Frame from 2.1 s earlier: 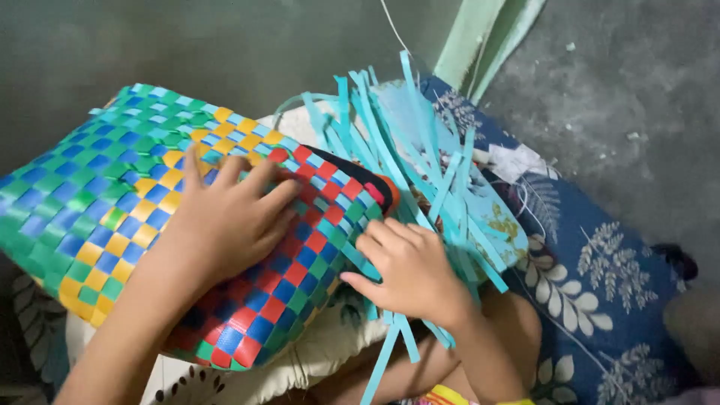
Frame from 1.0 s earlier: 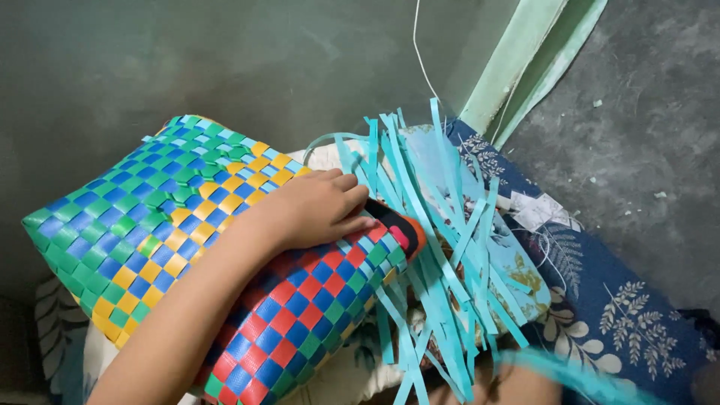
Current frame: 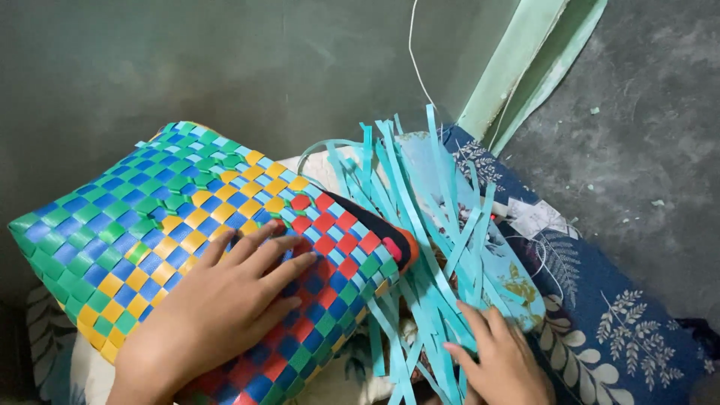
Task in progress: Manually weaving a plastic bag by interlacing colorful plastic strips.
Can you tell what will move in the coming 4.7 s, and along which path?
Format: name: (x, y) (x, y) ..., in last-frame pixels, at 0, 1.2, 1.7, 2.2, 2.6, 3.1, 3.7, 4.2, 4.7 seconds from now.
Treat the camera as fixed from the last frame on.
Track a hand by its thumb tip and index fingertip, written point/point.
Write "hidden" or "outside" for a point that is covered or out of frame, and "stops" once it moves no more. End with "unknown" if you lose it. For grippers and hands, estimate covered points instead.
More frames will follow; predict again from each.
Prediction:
light blue plastic strip: (385, 324) (385, 324) (385, 324) (385, 324) (385, 324) (385, 324) (385, 324) (389, 339) (386, 346)
left hand: (299, 299)/(317, 256) (380, 268)/(358, 236) (376, 259)/(367, 227) (366, 258)/(366, 236) (366, 263)/(369, 227) (365, 263)/(369, 228) (367, 263)/(371, 229) (369, 264)/(369, 230) (357, 254)/(367, 228)
right hand: (449, 342)/(457, 303) (437, 367)/(456, 383) unknown

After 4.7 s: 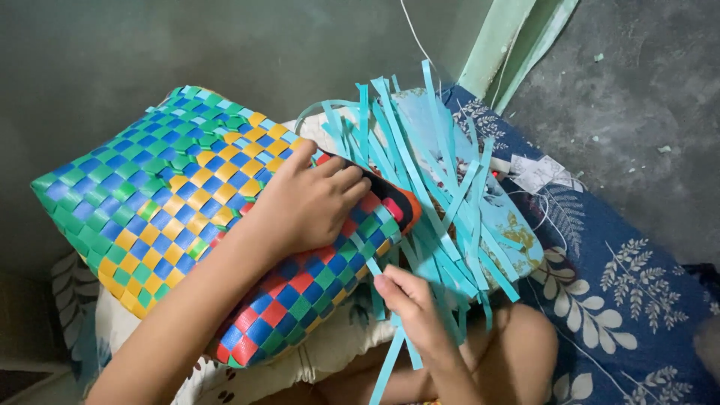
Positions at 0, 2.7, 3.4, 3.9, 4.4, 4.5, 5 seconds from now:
multicolored woven plastic bag: (219, 219) (242, 216) (244, 206) stops
light blue plastic strip: (386, 290) hidden (443, 172) (450, 227) hidden hidden hidden
left hand: (352, 202)/(360, 179) (363, 205)/(368, 192) (364, 212)/(378, 186) (365, 211)/(379, 184) (363, 208)/(377, 183) stops

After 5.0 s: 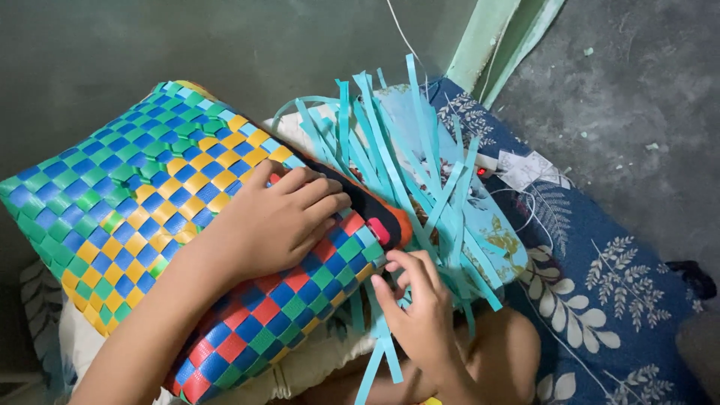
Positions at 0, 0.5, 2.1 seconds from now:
multicolored woven plastic bag: (197, 231) (197, 231) (198, 246)
right hand: (380, 277)/(386, 259) (379, 283)/(396, 262) (591, 369)/(590, 376)

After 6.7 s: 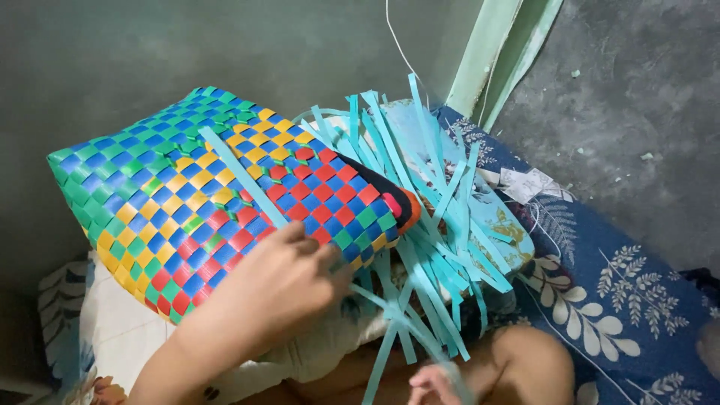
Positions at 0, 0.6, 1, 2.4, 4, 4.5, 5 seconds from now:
long light blue plastic strip: (287, 231) (287, 290) (395, 269) (380, 307) (294, 291) (328, 336) (354, 361)
left hand: (333, 283)/(337, 277) (380, 324)/(363, 326) (326, 267)/(355, 247) (352, 270)/(341, 269) (318, 323)/(340, 305) (355, 366)/(370, 353) (339, 304)/(368, 286)
right hand: (432, 378)/(426, 357) (452, 370)/(419, 352) (518, 349)/(500, 335) (415, 334)/(383, 347) unknown

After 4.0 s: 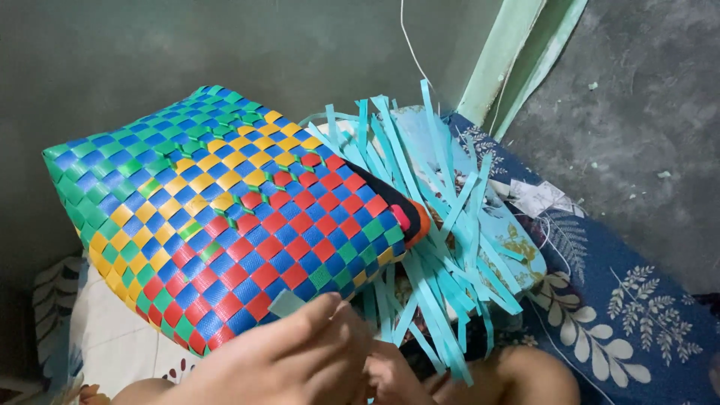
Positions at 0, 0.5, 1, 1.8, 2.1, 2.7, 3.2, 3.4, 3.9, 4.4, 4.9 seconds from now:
long light blue plastic strip: (290, 306) (324, 354) (352, 381) (333, 376) (331, 374) (355, 364) (336, 375) (328, 380) (308, 392) (307, 373) (299, 369)
left hand: (314, 341)/(339, 324) (352, 388)/(369, 375) (338, 323)/(369, 306) (305, 184)/(299, 189) (290, 236)/(285, 248) (217, 343)/(236, 313) (251, 352)/(238, 314) (247, 355)/(229, 319) (245, 359)/(234, 330) stops

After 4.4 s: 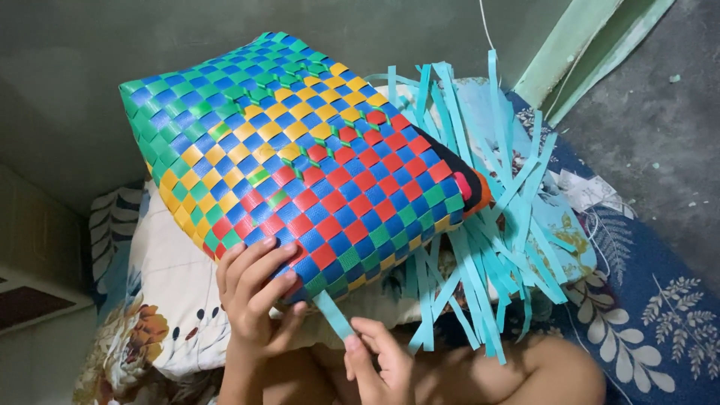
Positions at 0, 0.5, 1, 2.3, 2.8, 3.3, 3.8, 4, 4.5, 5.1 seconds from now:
long light blue plastic strip: (343, 328) (337, 324) (330, 318) (334, 311) (327, 309) (338, 315) (329, 304) (332, 306) (323, 297) (324, 342)
right hand: (350, 337)/(344, 333) (340, 323)/(332, 327) (336, 317)/(329, 333) (342, 305)/(327, 327) (336, 299)/(330, 335) (340, 324)/(332, 345) (329, 310)/(326, 342) (332, 318)/(329, 334) (328, 307)/(325, 322) (297, 280)/(307, 271)

